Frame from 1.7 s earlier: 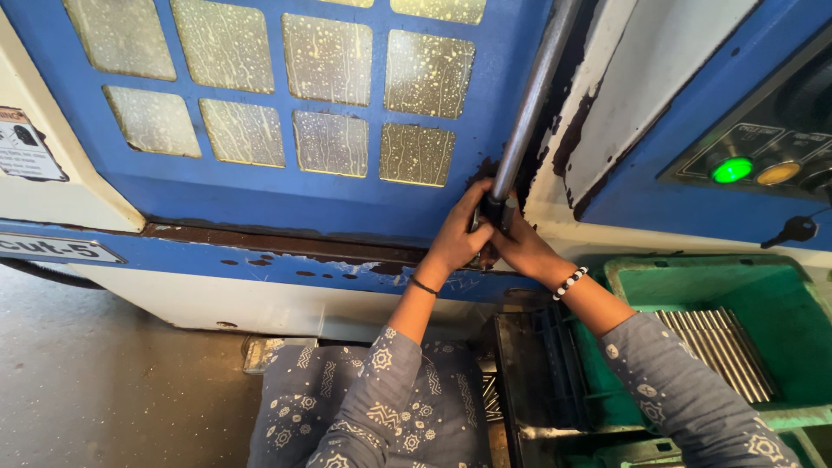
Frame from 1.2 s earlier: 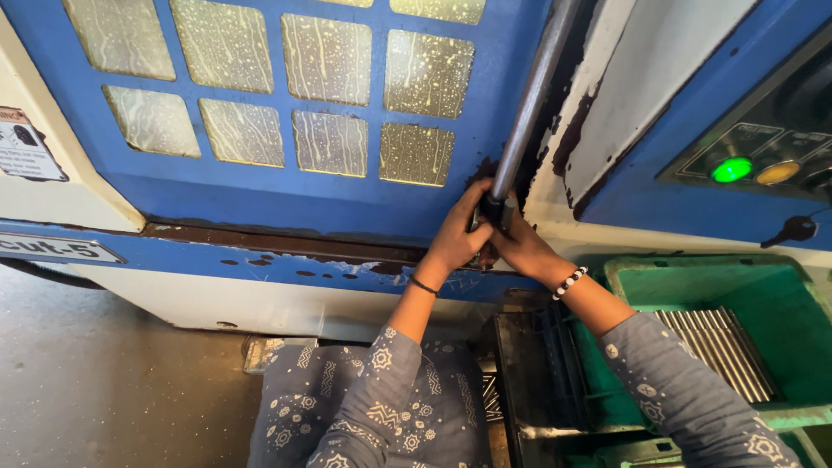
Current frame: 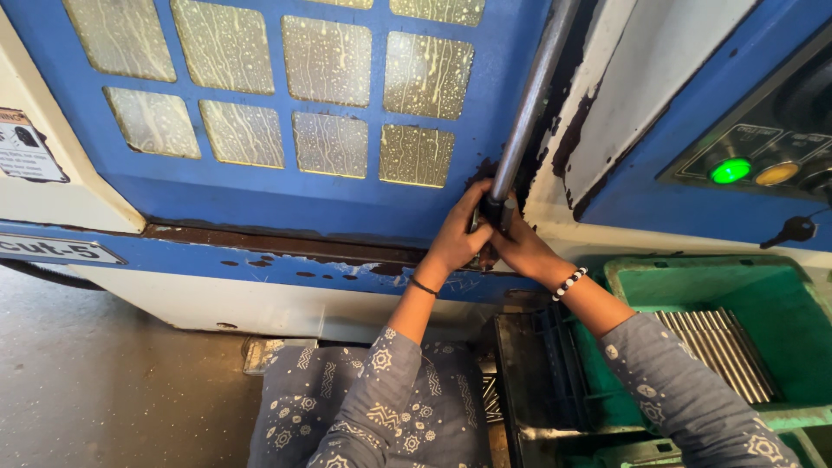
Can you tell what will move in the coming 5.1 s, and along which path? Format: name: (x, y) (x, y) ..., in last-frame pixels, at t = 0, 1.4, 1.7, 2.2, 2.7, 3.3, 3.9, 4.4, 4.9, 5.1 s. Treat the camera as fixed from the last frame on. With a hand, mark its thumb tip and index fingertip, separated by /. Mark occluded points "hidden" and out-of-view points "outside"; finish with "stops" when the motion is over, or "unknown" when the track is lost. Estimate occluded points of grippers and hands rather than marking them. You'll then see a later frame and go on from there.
right hand: (486, 226)/(485, 210) (486, 229)/(482, 219) (486, 229)/(489, 201) (487, 230)/(491, 193) (486, 227)/(487, 207) stops

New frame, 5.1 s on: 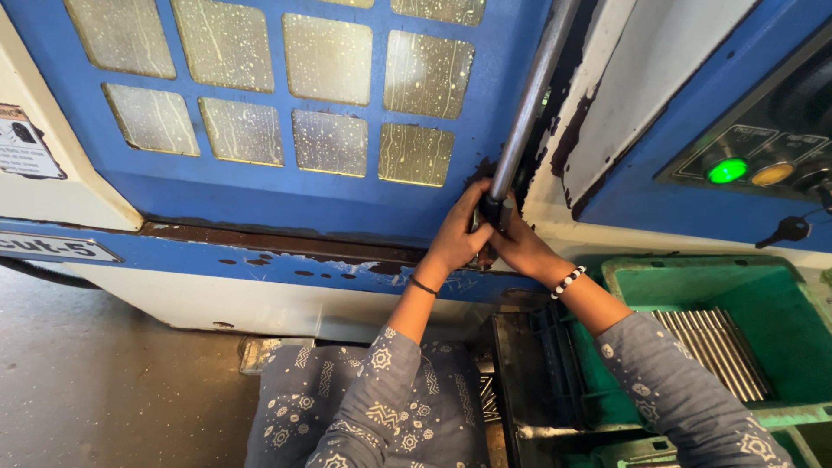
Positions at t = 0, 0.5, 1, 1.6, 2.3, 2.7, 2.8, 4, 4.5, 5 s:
right hand: (487, 230)/(485, 210) (487, 229)/(487, 202) (486, 229)/(498, 184) (486, 232)/(499, 182) (486, 229)/(500, 181) (486, 230)/(498, 186) (486, 230)/(499, 184) (486, 230)/(495, 189) (487, 230)/(483, 223) (487, 234)/(494, 192)

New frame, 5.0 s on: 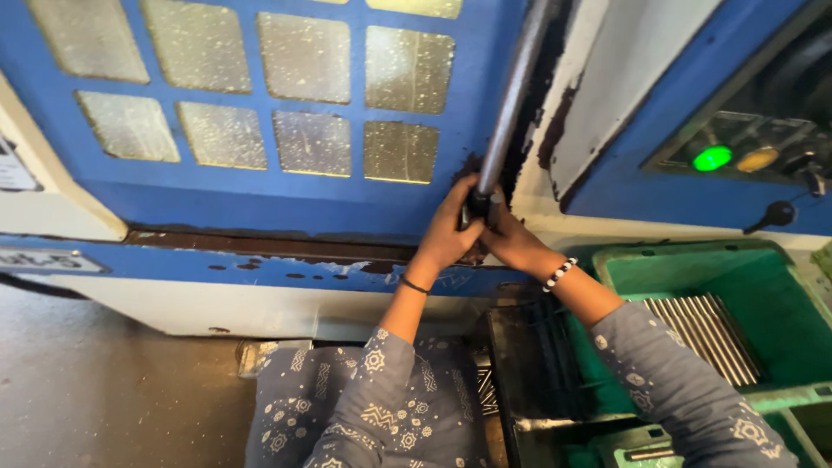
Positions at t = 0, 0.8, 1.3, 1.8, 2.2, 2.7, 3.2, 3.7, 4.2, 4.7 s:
left hand: (480, 221)/(478, 177) (475, 216)/(478, 174) (481, 202)/(495, 174) (475, 198)/(493, 172) (461, 204)/(482, 172) (469, 204)/(480, 170) (461, 203)/(475, 168) (460, 207)/(477, 173) (462, 204)/(468, 165) (462, 212)/(467, 174)
right hand: (476, 227)/(482, 184) (477, 221)/(493, 171) (488, 214)/(502, 169) (480, 209)/(495, 166) (464, 222)/(464, 200) (465, 218)/(460, 225) (463, 221)/(459, 217) (461, 224)/(458, 228) (465, 221)/(459, 227) (463, 230)/(457, 230)

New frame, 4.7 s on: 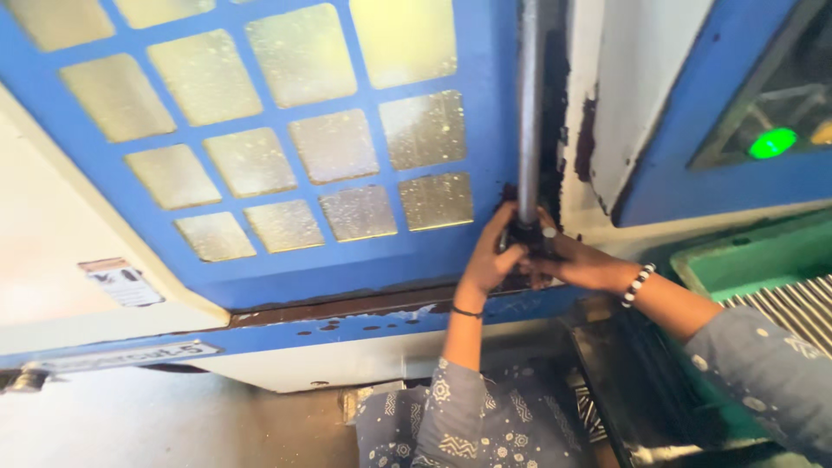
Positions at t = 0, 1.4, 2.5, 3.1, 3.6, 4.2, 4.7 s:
short metal rod: (547, 242) (563, 229) (564, 235) (564, 234) (568, 237) stops
left hand: (524, 248)/(522, 207) (542, 236)/(544, 194) (557, 240)/(561, 200) (558, 244)/(551, 198) (560, 248)/(540, 199) stops
right hand: (529, 266)/(524, 265) (547, 258)/(543, 218) (555, 261)/(560, 197) (553, 261)/(543, 225) (553, 259)/(543, 248) (554, 260)/(547, 260) (553, 263)/(545, 263)

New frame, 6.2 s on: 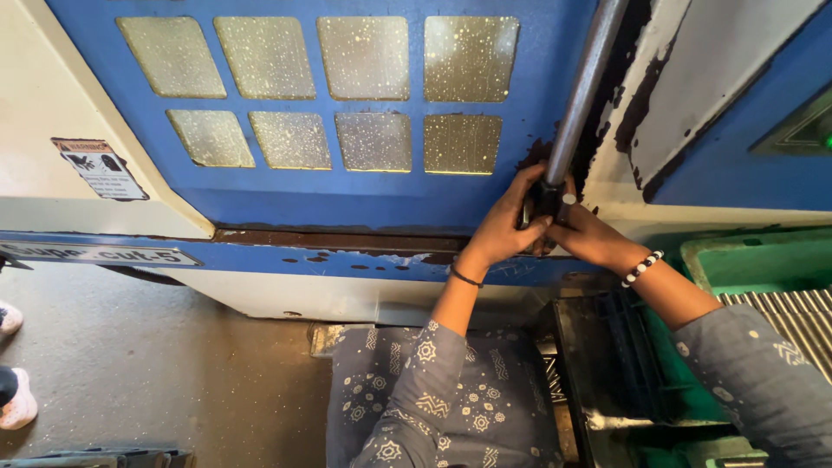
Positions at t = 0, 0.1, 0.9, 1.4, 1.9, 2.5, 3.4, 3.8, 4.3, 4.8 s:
short metal rod: (564, 211) (564, 210) (562, 213) (565, 208) (564, 211) (568, 206) (570, 200) (572, 197) (578, 187) (574, 185)
left hand: (547, 222)/(542, 166) (547, 221)/(543, 166) (544, 228)/(542, 166) (547, 225)/(543, 167) (545, 221)/(544, 167) (552, 223)/(549, 168) (550, 211)/(551, 165) (553, 210)/(558, 163) (554, 210)/(548, 168) (566, 208)/(553, 167)
right hand: (542, 227)/(534, 231) (542, 227)/(534, 231) (541, 229)/(534, 232) (544, 224)/(534, 224) (542, 223)/(537, 227) (542, 219)/(535, 218) (544, 213)/(538, 213) (545, 218)/(539, 216) (551, 206)/(543, 201) (551, 206)/(548, 190)

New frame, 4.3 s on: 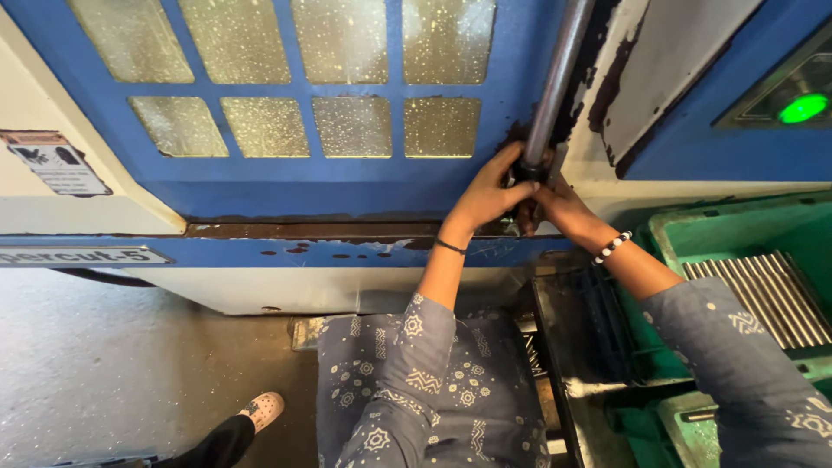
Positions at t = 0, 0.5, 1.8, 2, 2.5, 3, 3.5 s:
right hand: (530, 183)/(522, 178) (530, 183)/(526, 168) (530, 182)/(526, 164) (532, 181)/(530, 151) (535, 173)/(546, 140) (533, 176)/(539, 142) (533, 186)/(534, 150)

